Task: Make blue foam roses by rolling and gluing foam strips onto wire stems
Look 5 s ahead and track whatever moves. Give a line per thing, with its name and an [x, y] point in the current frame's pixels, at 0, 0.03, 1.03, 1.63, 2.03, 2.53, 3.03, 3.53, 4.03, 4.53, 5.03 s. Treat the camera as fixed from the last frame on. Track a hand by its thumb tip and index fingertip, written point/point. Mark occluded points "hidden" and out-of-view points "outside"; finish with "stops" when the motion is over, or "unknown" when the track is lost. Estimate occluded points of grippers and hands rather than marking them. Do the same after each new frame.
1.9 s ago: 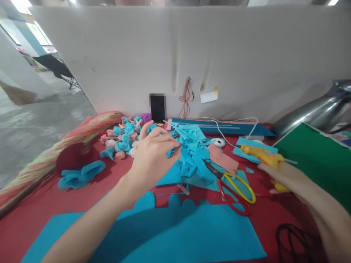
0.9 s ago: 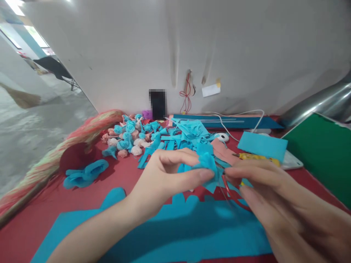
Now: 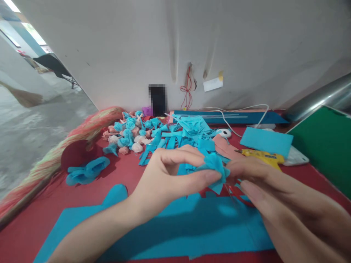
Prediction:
blue foam rose on a wire stem: [215, 169] [215, 169] [217, 170] [212, 165] [219, 173] [223, 173] [219, 169] [223, 173] [222, 172] [218, 171] [220, 169]
left hand: [220, 182]/[216, 184] [221, 182]/[218, 185] [225, 178]/[225, 186] [221, 174]/[221, 179] [229, 182]/[221, 193] [227, 180]/[230, 194] [220, 173]/[224, 174] [225, 177]/[228, 181] [231, 184]/[227, 184] [225, 178]/[221, 183] [224, 177]/[223, 178]
right hand: [236, 177]/[219, 173] [236, 176]/[218, 171] [247, 190]/[231, 179] [242, 200]/[227, 188] [236, 178]/[231, 186] [228, 174]/[232, 182] [244, 170]/[233, 185] [228, 181]/[234, 198] [225, 180]/[237, 201] [237, 175]/[231, 181] [222, 178]/[226, 184]

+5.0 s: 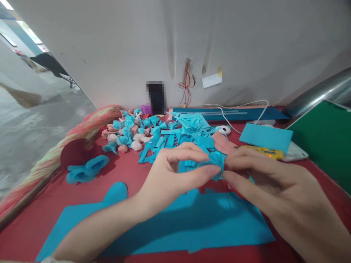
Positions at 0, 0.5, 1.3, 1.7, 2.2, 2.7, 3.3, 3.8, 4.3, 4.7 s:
blue foam rose on a wire stem: [217, 164] [218, 162] [220, 160] [217, 166] [213, 169] [210, 164] [213, 161] [227, 180] [237, 181] [237, 182]
left hand: [220, 172]/[219, 173] [216, 167]/[220, 155] [201, 165]/[226, 170] [208, 170]/[215, 181] [206, 181]/[214, 181] [210, 177]/[222, 146] [215, 169]/[211, 172] [220, 173]/[221, 177] [228, 181]/[228, 176] [232, 187]/[231, 177]
right hand: [219, 173]/[223, 179] [218, 166]/[220, 174] [226, 170]/[226, 169] [220, 176]/[219, 172] [218, 179]/[217, 176] [218, 181]/[220, 173] [220, 182]/[222, 174] [217, 178]/[213, 181] [220, 178]/[206, 176] [220, 181]/[208, 179]

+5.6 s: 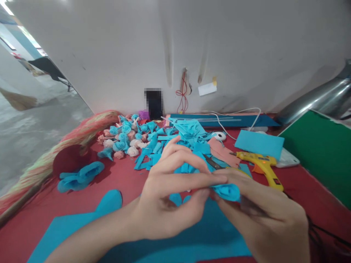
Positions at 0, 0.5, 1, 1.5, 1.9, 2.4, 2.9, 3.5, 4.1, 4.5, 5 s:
blue foam rose on a wire stem: [227, 192] [230, 200] [237, 202] [238, 198] [238, 194] [238, 195] [235, 184] [234, 186] [233, 187] [234, 190] [240, 202]
left hand: [204, 182]/[227, 186] [209, 184]/[227, 194] [220, 189]/[216, 193] [219, 190]/[219, 192] [221, 189]/[222, 189] [223, 190]/[222, 191] [225, 191]/[224, 188] [223, 190]/[230, 190] [220, 191]/[233, 184] [217, 188]/[231, 186] [221, 194]/[227, 199]
right hand: [215, 185]/[206, 185] [213, 190]/[206, 191] [219, 192]/[209, 189] [216, 189]/[202, 186] [221, 190]/[211, 186] [222, 190]/[211, 189] [217, 186]/[211, 193] [214, 189]/[209, 195] [214, 185]/[211, 190] [215, 186]/[209, 187] [219, 196]/[208, 194]

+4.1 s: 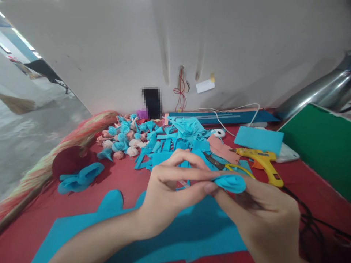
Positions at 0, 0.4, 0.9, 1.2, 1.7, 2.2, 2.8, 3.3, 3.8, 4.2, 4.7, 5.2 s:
blue foam rose on a wire stem: [231, 183] [231, 186] [237, 198] [237, 197] [236, 193] [237, 197] [235, 190] [224, 175] [229, 181] [226, 179] [225, 178] [254, 162]
left hand: [218, 188]/[229, 180] [215, 184]/[228, 182] [218, 190]/[224, 196] [219, 194]/[226, 196] [220, 194]/[230, 192] [221, 198]/[238, 193] [218, 193]/[230, 185] [211, 181]/[217, 175] [213, 184]/[221, 181] [211, 182]/[219, 183] [205, 176]/[213, 176] [228, 197]/[229, 188]
right hand: [212, 182]/[209, 187] [213, 183]/[206, 184] [217, 193]/[205, 191] [214, 190]/[208, 190] [218, 188]/[211, 190] [220, 192]/[211, 191] [213, 189]/[206, 186] [210, 185]/[218, 168] [219, 181]/[215, 179] [218, 178]/[218, 180] [218, 172]/[219, 177] [232, 163]/[234, 166]

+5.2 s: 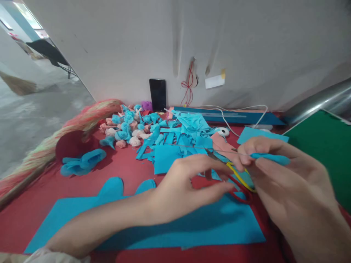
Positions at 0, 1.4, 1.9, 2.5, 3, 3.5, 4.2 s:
blue foam rose on a wire stem: [270, 158] [231, 173] [230, 172] [230, 172] [228, 174] [223, 173] [223, 172]
left hand: [237, 190]/[239, 182] [220, 169]/[226, 175] [221, 171]/[229, 177] [224, 176]/[232, 181] [223, 177]/[238, 173] [223, 174]/[229, 176] [224, 170]/[232, 170]
right hand: [245, 157]/[247, 161] [220, 174]/[223, 167] [218, 173]/[221, 169] [216, 171]/[220, 169] [218, 173]/[216, 170] [218, 174]/[213, 171] [218, 168]/[215, 171]

